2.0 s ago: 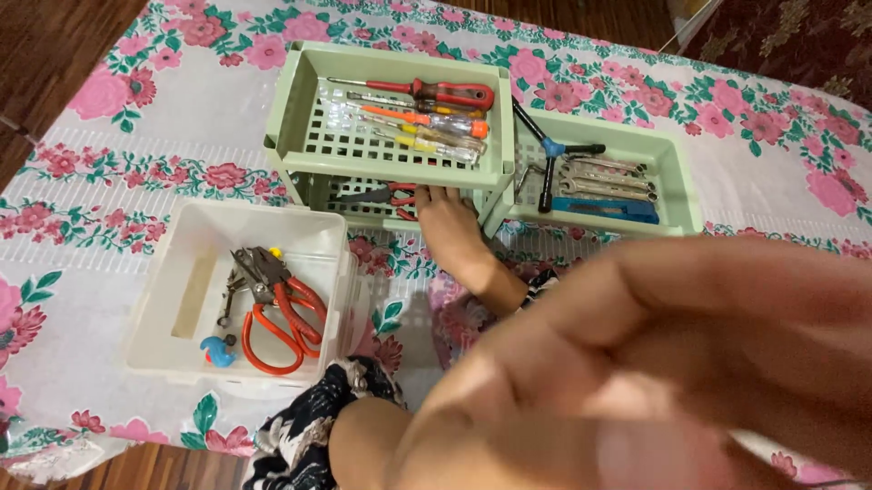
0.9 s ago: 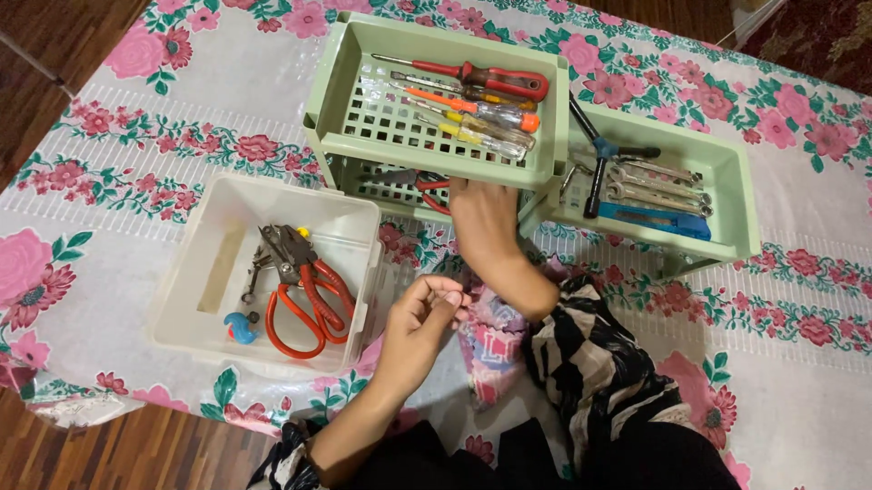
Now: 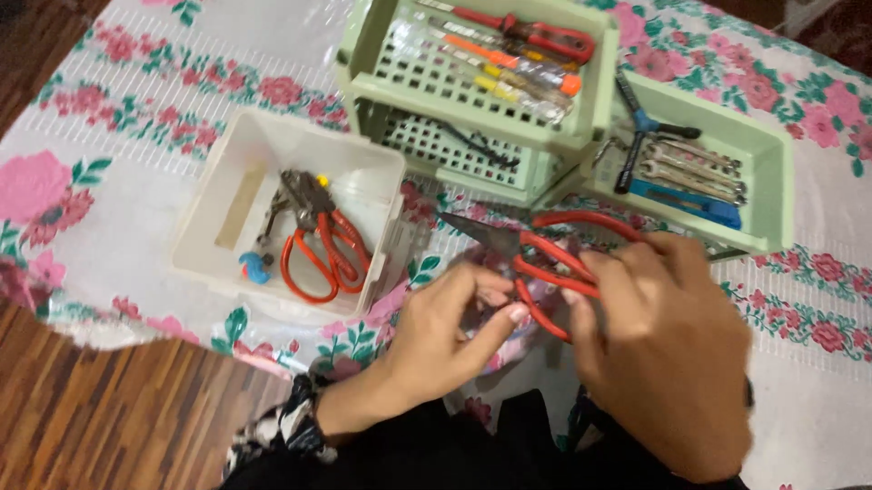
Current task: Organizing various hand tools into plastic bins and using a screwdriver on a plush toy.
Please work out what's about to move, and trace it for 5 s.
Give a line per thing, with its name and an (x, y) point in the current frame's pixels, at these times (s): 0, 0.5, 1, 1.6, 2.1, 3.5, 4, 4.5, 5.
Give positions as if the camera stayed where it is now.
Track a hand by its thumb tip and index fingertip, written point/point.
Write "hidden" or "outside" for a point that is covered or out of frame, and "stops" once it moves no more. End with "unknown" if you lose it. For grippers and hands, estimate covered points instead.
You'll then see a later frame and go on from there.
red-handled pliers: (552, 252) (516, 251) (353, 217) (351, 186) (333, 233) (327, 245) stops
black metal snips: (477, 143) (477, 143) (477, 143) (477, 143) (477, 143) (459, 133) (465, 138) (458, 135) (428, 142)
left hand: (509, 312)/(499, 270) (458, 281)/(477, 225) (322, 218)/(292, 181) (343, 206)/(308, 190) (306, 237)/(305, 233) (198, 205)/(199, 171) (115, 207)/(182, 155) (129, 198)/(194, 161) (123, 198)/(191, 160)
right hand: (577, 298)/(589, 258) (537, 292)/(519, 275) (416, 331)/(396, 315) (395, 270)/(385, 203) (382, 311)/(358, 261) (465, 156)/(487, 135) (469, 154)/(490, 135) (461, 156)/(485, 115) (446, 174)/(461, 160)

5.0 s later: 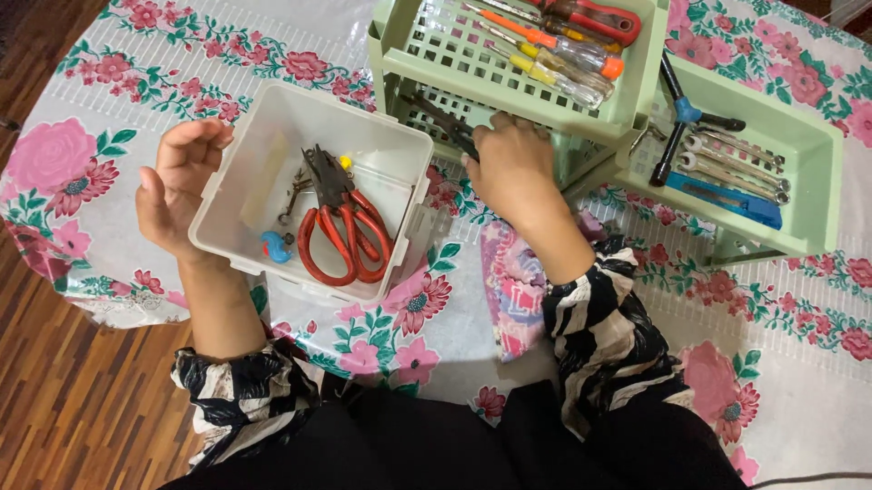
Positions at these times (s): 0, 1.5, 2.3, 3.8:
black metal snips: (450, 127) (502, 219) (321, 176) (328, 204)
left hand: (134, 174)/(203, 136) (134, 175)/(203, 135) (137, 188)/(198, 136) (149, 192)/(202, 152)
right hand: (467, 160)/(483, 147) (509, 269)/(552, 219) (318, 223)/(355, 183) (759, 124)/(780, 128)

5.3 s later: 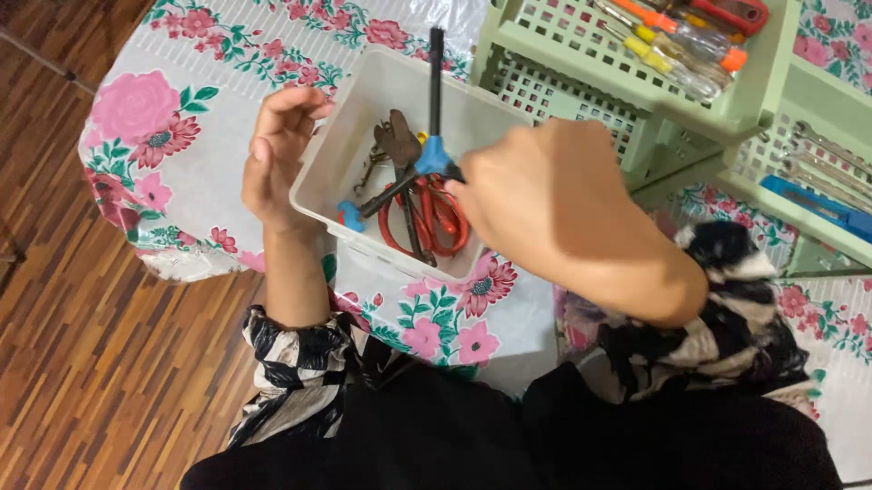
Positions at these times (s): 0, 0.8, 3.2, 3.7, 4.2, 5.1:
black and blue Y-shaped socket wrench: (433, 157) hidden (369, 164) stops
bunch of silver spanners: (831, 166) (831, 166) outside outside (869, 169) (860, 163)
right hand: (460, 197)/(505, 200) (349, 158)/(331, 110) outside (870, 171)/outside (861, 182)/(871, 168) outside/(871, 167)

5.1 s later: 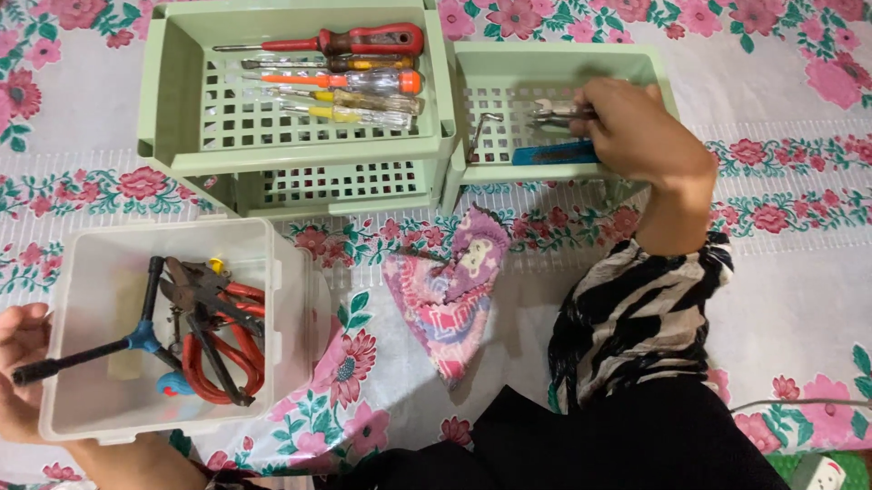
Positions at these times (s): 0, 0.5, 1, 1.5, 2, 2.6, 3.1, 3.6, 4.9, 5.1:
bunch of silver spanners: (565, 114) (635, 28) (583, 105) (591, 72) (238, 246) (187, 263) (187, 260) hidden (250, 259) (250, 259)
blue utility knife: (557, 154) (557, 154) (557, 138) (550, 65) (163, 281) (167, 269) (201, 264) (207, 263) (248, 274) (248, 274)
right hand: (587, 116)/(581, 110) (640, 43)/(634, 32) (567, 146)/(590, 119) (574, 105)/(602, 96) (229, 304)/(271, 269) (236, 267)/(240, 262) (227, 266)/(233, 249) (249, 253)/(248, 246) (472, 79)/(442, 60) (516, 83)/(496, 64)

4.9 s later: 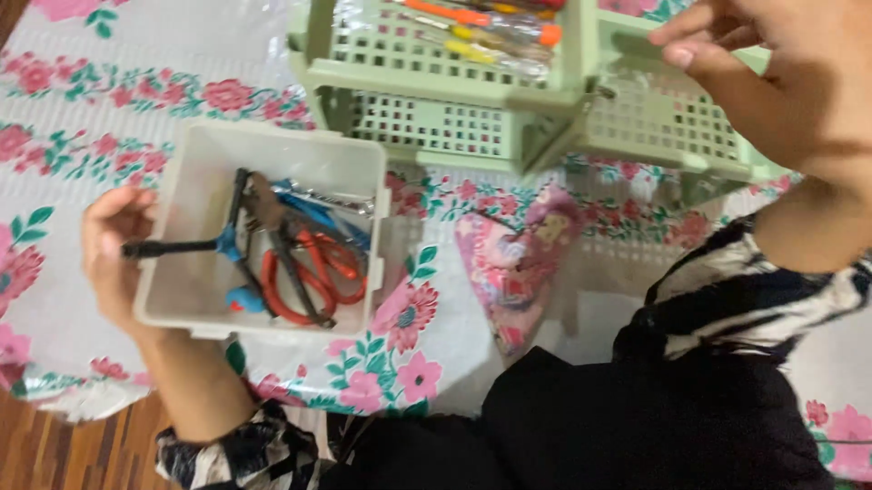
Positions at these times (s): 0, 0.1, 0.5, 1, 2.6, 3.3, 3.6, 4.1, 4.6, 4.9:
bunch of red, orange and brown screwdrivers: (490, 16) (490, 16) (490, 16) (490, 16) (490, 16) (482, 6) (471, 11) (460, 15) stops
left hand: (103, 243)/(134, 204) (102, 240)/(129, 206) (110, 228)/(129, 199) (82, 227)/(100, 189) (105, 232)/(127, 189) (108, 226)/(127, 188) (107, 227)/(128, 188) (100, 222)/(124, 187) (92, 228)/(124, 189) (91, 227)/(119, 187)
right hand: (680, 51)/(661, 24) (679, 71)/(666, 47) (622, 102)/(605, 83) unknown

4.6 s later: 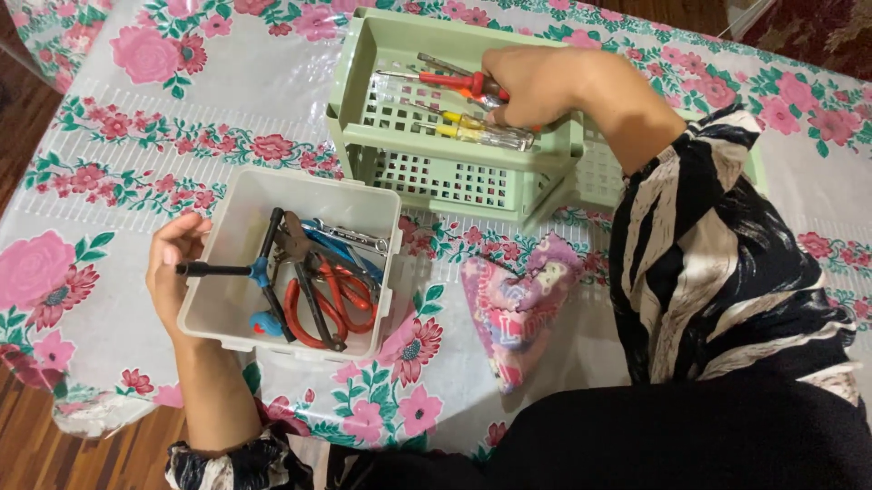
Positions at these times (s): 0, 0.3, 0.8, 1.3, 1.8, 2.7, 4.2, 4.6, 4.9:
bunch of red, orange and brown screwdrivers: (477, 86) (477, 83) (478, 86) (478, 89) (469, 86) (310, 251) (327, 237) stops
right hand: (493, 124)/(498, 84) (492, 122)/(498, 85) (496, 126)/(503, 89) (496, 124)/(497, 87) (496, 114)/(492, 87) (362, 256)/(335, 232) (368, 200)/(333, 159) (486, 134)/(472, 103) (484, 131)/(469, 108)

